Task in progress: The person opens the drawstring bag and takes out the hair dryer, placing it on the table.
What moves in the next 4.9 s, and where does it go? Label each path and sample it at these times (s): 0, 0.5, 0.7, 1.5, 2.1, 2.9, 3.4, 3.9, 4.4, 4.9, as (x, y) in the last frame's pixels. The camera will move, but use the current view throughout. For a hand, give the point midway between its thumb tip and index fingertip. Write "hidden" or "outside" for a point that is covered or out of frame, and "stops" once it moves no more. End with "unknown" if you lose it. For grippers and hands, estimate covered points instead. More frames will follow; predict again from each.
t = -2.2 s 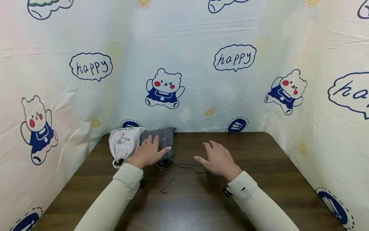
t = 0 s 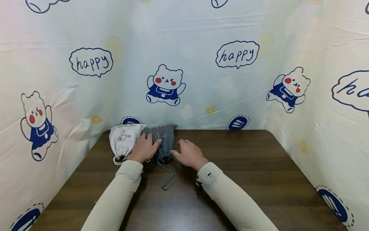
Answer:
gray drawstring bag: (162, 140) (162, 140) (162, 140) (162, 140) (162, 140) (163, 140) (165, 141) (169, 143) (171, 145) (174, 147)
left hand: (150, 137) (150, 137) (150, 137) (150, 134) (149, 133) (151, 135) (154, 137) (157, 138) (159, 140) (162, 142)
right hand: (169, 148) (167, 146) (166, 146) (164, 143) (163, 144) (165, 147) (167, 149) (170, 151) (172, 152) (175, 155)

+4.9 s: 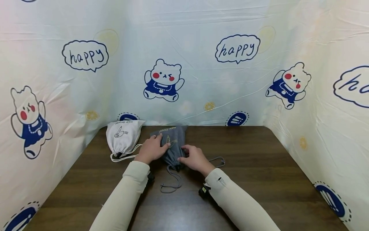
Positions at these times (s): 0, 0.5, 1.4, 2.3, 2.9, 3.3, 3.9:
gray drawstring bag: (172, 144) (175, 147) (180, 152) (187, 158) (189, 162) (190, 164) (191, 167)
left hand: (160, 139) (163, 143) (168, 148) (174, 154) (176, 158) (177, 160) (179, 164)

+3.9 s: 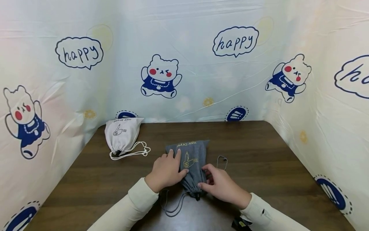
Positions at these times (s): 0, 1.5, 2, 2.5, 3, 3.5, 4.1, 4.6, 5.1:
left hand: (178, 161) (183, 191) (185, 191) (185, 190) (184, 189) (183, 188) (183, 187) (184, 186) (182, 183)
right hand: (194, 177) (197, 190) (197, 189) (196, 188) (196, 187) (195, 186) (196, 185) (193, 185) (195, 182)

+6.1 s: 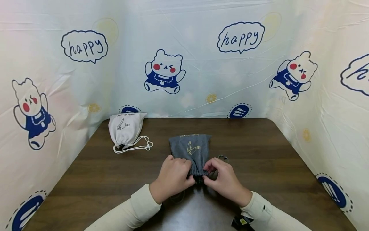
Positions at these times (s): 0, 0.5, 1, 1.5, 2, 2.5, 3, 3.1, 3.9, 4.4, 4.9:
left hand: (182, 175) (181, 175) (179, 173) (178, 173) (176, 172) (176, 172) (176, 172) (176, 172) (173, 171) stops
right hand: (199, 174) (199, 174) (201, 173) (202, 171) (202, 171) (202, 171) (203, 170) stops

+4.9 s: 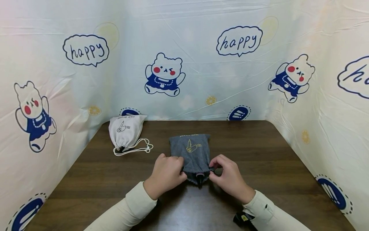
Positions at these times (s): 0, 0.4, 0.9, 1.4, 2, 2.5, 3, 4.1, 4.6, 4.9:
right hand: (205, 170) (206, 170) (206, 170) (207, 170) (207, 170) (205, 171) (207, 171) (209, 168) (212, 166) (212, 166)

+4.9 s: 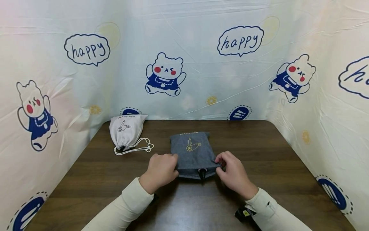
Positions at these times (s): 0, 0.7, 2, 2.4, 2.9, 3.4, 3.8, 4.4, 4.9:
left hand: (167, 170) (170, 175) (183, 134) (185, 134) (182, 135) (179, 136) (176, 136) (173, 138) (171, 140)
right hand: (212, 165) (209, 172) (202, 187) (201, 186) (209, 183) (212, 179) (214, 174) (216, 167) (216, 163)

